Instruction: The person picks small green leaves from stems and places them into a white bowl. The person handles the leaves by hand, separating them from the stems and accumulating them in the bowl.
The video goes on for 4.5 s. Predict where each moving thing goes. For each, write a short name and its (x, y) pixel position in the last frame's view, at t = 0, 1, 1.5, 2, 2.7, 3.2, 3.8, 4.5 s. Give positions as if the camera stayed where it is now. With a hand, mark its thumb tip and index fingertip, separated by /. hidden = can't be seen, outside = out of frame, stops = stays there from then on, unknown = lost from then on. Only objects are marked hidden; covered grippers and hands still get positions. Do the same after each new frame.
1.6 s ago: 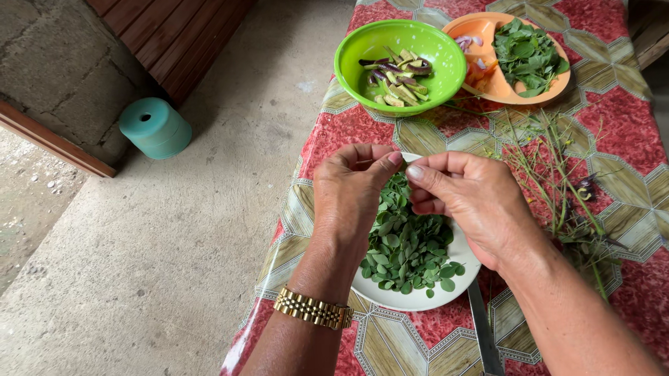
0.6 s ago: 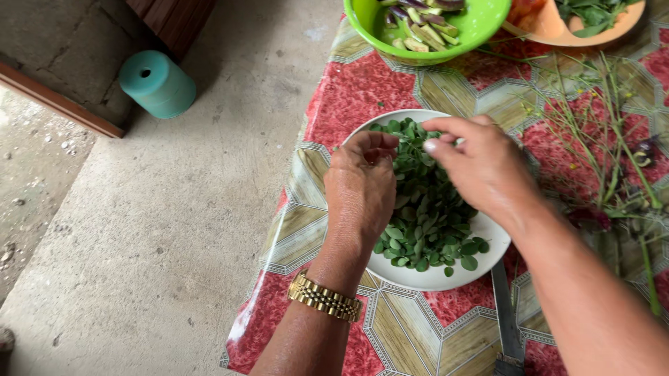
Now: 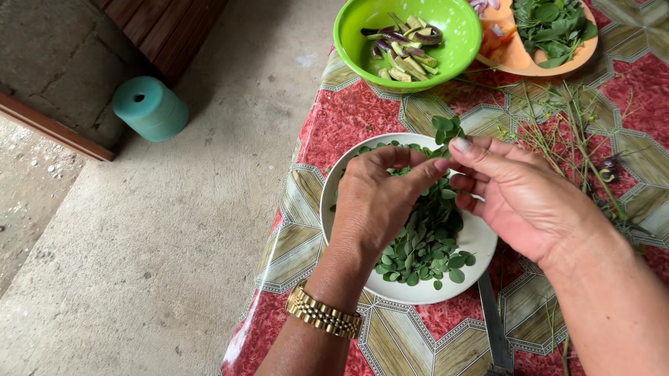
small leafy sprig: (446, 136) (449, 163) (449, 154) (427, 157) hidden hidden hidden hidden
left hand: (442, 167)/(427, 174) (442, 179)/(433, 184) (436, 150)/(431, 159) (415, 151)/(411, 163) (426, 181)/(418, 172) (389, 179)/(395, 157) (439, 162)/(439, 166) (446, 160)/(431, 162)
right hand: (463, 145)/(454, 150) (460, 165)/(445, 168) (467, 156)/(455, 157) (448, 172)/(439, 146) (528, 161)/(539, 147) (428, 180)/(432, 166) (461, 165)/(456, 167) (467, 150)/(460, 148)

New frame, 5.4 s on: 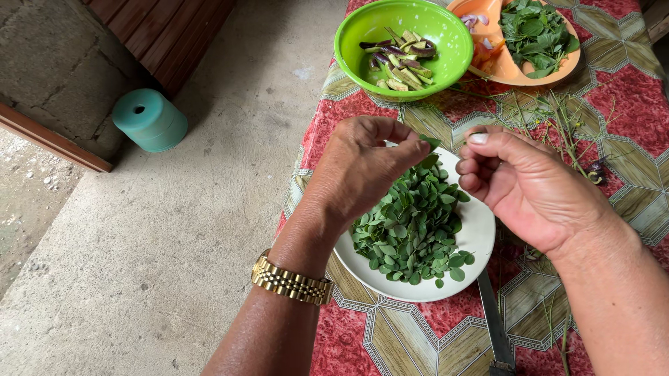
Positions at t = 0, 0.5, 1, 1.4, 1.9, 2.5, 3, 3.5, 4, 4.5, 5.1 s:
pile of small green leaves: (412, 221) (412, 221) (412, 221) (412, 221) (419, 193) (436, 203) (429, 195) (425, 223) stops
small leafy sprig: hidden hidden hidden hidden hidden hidden hidden hidden (456, 158) (462, 154) (434, 174)
left hand: (424, 146)/(419, 152) (425, 138)/(419, 150) (424, 161)/(420, 167) (414, 193)/(404, 164) (400, 212)/(396, 179) (464, 176)/(424, 165) (468, 200)/(441, 204) (443, 177)/(434, 185) (453, 174)/(448, 177) (423, 173)/(416, 180) (430, 178)/(421, 187)
right hand: (479, 139)/(473, 140) (454, 134)/(444, 122) (469, 143)/(457, 155) (511, 166)/(520, 147) (435, 199)/(432, 186) (472, 160)/(464, 160) (475, 152)/(470, 145) (440, 206)/(441, 197) (467, 155)/(449, 171) (476, 155)/(465, 158) (450, 178)/(437, 176)

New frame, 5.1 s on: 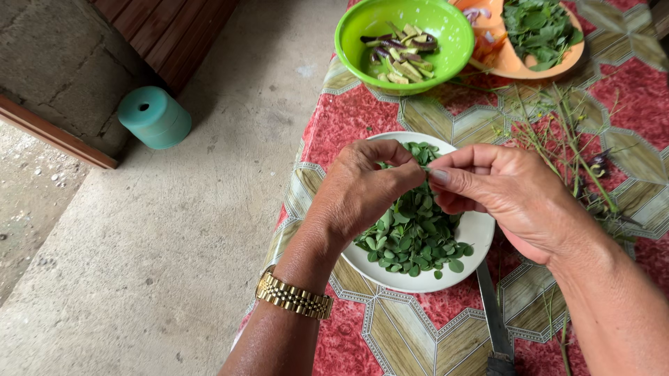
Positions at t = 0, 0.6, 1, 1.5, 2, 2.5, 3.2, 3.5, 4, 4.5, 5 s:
small leafy sprig: hidden hidden hidden hidden (448, 185) (418, 149) (405, 167) (407, 160) (420, 156) (415, 160) (408, 157)
left hand: (422, 174)/(414, 183) (428, 190)/(418, 189) (412, 192)/(406, 172) (411, 215)/(412, 191) (445, 186)/(433, 174) (404, 149)/(409, 152) (393, 163)/(394, 171) (377, 160)/(377, 168) (402, 162)/(396, 163) (407, 164)/(406, 164) (389, 155)/(389, 161)
right hand: (443, 174)/(431, 172) (498, 158)/(488, 169) (509, 184)/(507, 174) (436, 234)/(442, 228) (440, 203)/(448, 200) (423, 154)/(411, 145) (424, 162)/(415, 160) (438, 156)/(431, 154) (442, 147)/(433, 145) (439, 151)/(433, 149) (439, 143)/(426, 138)

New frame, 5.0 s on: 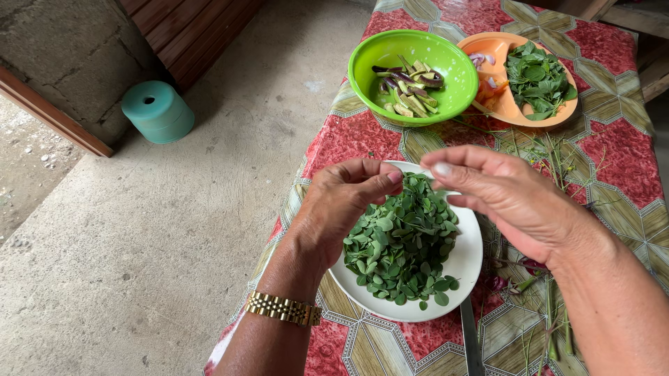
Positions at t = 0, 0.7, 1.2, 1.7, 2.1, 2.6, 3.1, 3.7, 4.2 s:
left hand: (399, 174)/(397, 180) (391, 174)/(391, 171) (408, 184)/(407, 176) (408, 179)/(409, 184) (407, 175)/(412, 176) (402, 186)/(403, 189) (387, 187)/(385, 191) (394, 183)/(379, 190) (398, 178)/(404, 187)
right hand: (447, 168)/(433, 162) (444, 163)/(433, 165) (446, 163)/(435, 167) (453, 155)/(434, 161) (428, 168)/(404, 169) (427, 173)/(418, 174) (447, 169)/(439, 168) (421, 179)/(411, 178) (409, 186)/(407, 186)

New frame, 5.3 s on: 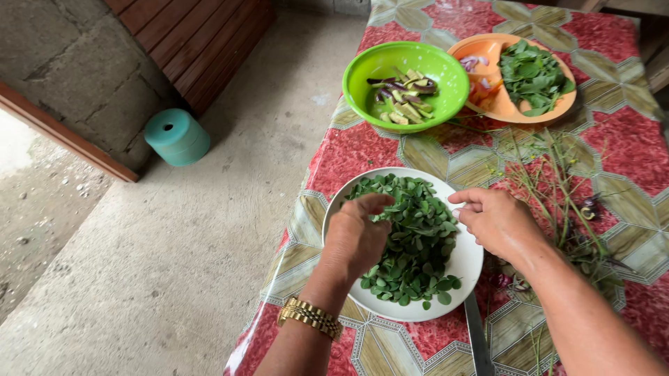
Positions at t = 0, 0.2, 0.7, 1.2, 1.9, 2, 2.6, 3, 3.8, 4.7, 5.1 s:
small leafy sprig: hidden hidden (441, 206) (448, 200) (425, 173) (424, 175) (410, 172) (414, 171) hidden hidden hidden
left hand: (387, 223)/(391, 199) (391, 240)/(400, 219) (391, 211)/(404, 206) (451, 180)/(431, 167) (416, 163)/(416, 171) (416, 165)/(414, 172) (401, 163)/(400, 170) (404, 165)/(407, 170) (410, 181)/(409, 187) (430, 155)/(424, 157) (418, 140)/(419, 146)
right hand: (458, 214)/(452, 202) (448, 215)/(451, 203) (441, 210)/(444, 214) (447, 195)/(440, 193) (447, 180)/(428, 168) (441, 177)/(427, 171) (430, 182)/(418, 175) (428, 172)/(419, 187) (509, 209)/(512, 194) (451, 183)/(438, 185) (451, 177)/(439, 179)

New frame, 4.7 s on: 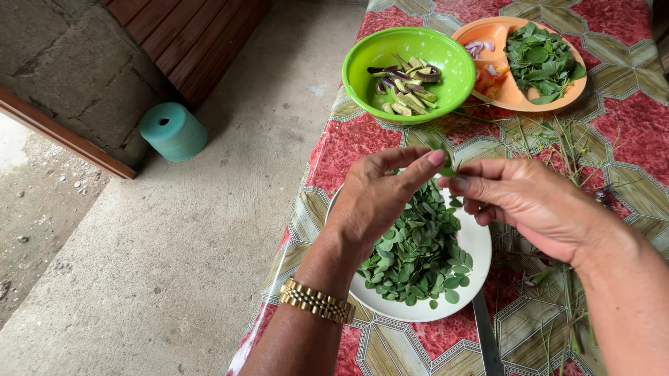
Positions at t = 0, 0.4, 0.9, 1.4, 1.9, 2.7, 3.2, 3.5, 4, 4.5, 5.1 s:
pile of small green leaves: (416, 245) (416, 245) (416, 245) (416, 245) (416, 245) (416, 245) (416, 245) (416, 245) (416, 245) (412, 221) (436, 221)
small leafy sprig: (446, 167) (445, 160) (455, 178) (423, 174) (420, 183) (391, 182) hidden hidden hidden hidden hidden
left hand: (441, 155)/(433, 156) (428, 139)/(428, 145) (446, 152)/(445, 160) (412, 155)/(403, 166) (380, 164)/(373, 175) (391, 171)/(388, 181) (396, 171)/(389, 183) (395, 179)/(391, 189) (385, 222)/(376, 187) (387, 230)/(375, 197) (396, 207)/(410, 193)
right hand: (461, 182)/(447, 185) (461, 177)/(448, 179) (497, 125)/(423, 142) (432, 169)/(421, 166) (438, 182)/(430, 182) (408, 184)/(392, 175) (420, 179)/(412, 187) (436, 172)/(430, 188) (437, 212)/(430, 177) (410, 216)/(408, 171) (462, 197)/(447, 172)

